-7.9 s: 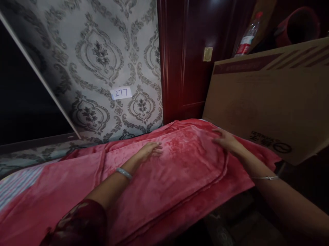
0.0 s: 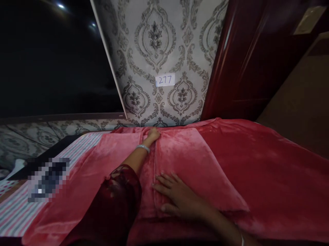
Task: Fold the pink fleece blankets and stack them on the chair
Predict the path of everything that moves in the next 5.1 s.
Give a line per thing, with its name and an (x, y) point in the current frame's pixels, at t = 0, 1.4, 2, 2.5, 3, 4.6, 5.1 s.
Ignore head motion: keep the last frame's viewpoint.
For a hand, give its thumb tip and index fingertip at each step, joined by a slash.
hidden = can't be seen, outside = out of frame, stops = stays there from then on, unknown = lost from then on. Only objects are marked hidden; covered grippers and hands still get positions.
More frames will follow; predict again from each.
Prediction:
right hand: (162, 212)/(153, 186) (196, 141)/(197, 136) (193, 164)/(192, 151) (214, 167)/(212, 155) (208, 187)/(202, 172) (227, 199)/(220, 179) (226, 193)/(219, 178)

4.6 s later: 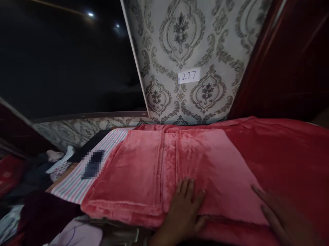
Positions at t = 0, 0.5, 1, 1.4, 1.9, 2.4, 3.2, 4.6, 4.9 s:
left hand: (208, 220)/(205, 191) (205, 211)/(204, 190) (190, 168)/(191, 156) (189, 165)/(185, 153) (190, 164)/(186, 154) (186, 137)/(185, 132) (187, 138)/(184, 133) (194, 189)/(193, 176) (196, 191)/(193, 173)
right hand: (262, 208)/(253, 186) (262, 202)/(253, 185) (211, 166)/(206, 151) (199, 163)/(197, 151) (235, 156)/(238, 148) (191, 137)/(188, 131) (227, 138)/(228, 134) (240, 178)/(235, 161) (193, 164)/(188, 152)

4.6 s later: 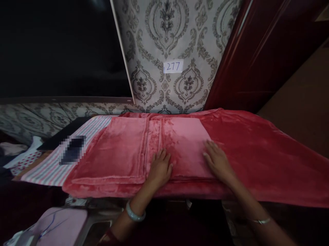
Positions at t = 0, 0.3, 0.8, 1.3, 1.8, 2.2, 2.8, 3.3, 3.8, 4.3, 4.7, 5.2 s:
left hand: (171, 163)/(171, 154) (172, 164)/(171, 152) (168, 145)/(169, 135) (170, 147)/(167, 138) (168, 126)/(168, 120) (165, 128)/(165, 123) (170, 131)/(168, 125) unknown
right hand: (204, 152)/(202, 141) (172, 145)/(168, 136) (172, 140)/(168, 134) (201, 141)/(201, 134) (174, 125)/(172, 119) (177, 125)/(177, 120) (200, 137)/(198, 131) (190, 162)/(189, 151) (223, 170)/(221, 160) (224, 167)/(221, 158) (185, 138)/(177, 130) (161, 130)/(157, 131)

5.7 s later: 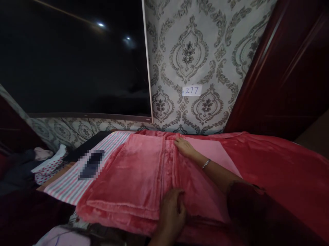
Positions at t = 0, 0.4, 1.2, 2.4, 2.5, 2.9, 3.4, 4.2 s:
left hand: (179, 206)/(185, 192) (180, 197)/(183, 190) (189, 204)/(189, 183) (183, 180)/(186, 170) (183, 170)/(186, 160) (181, 160)/(183, 153) stops
right hand: (178, 146)/(174, 147) (183, 146)/(178, 138) (174, 148)/(174, 141) (178, 177)/(177, 163) (176, 186)/(176, 168) (174, 192)/(175, 172) (175, 210)/(175, 185) (195, 163)/(194, 151)

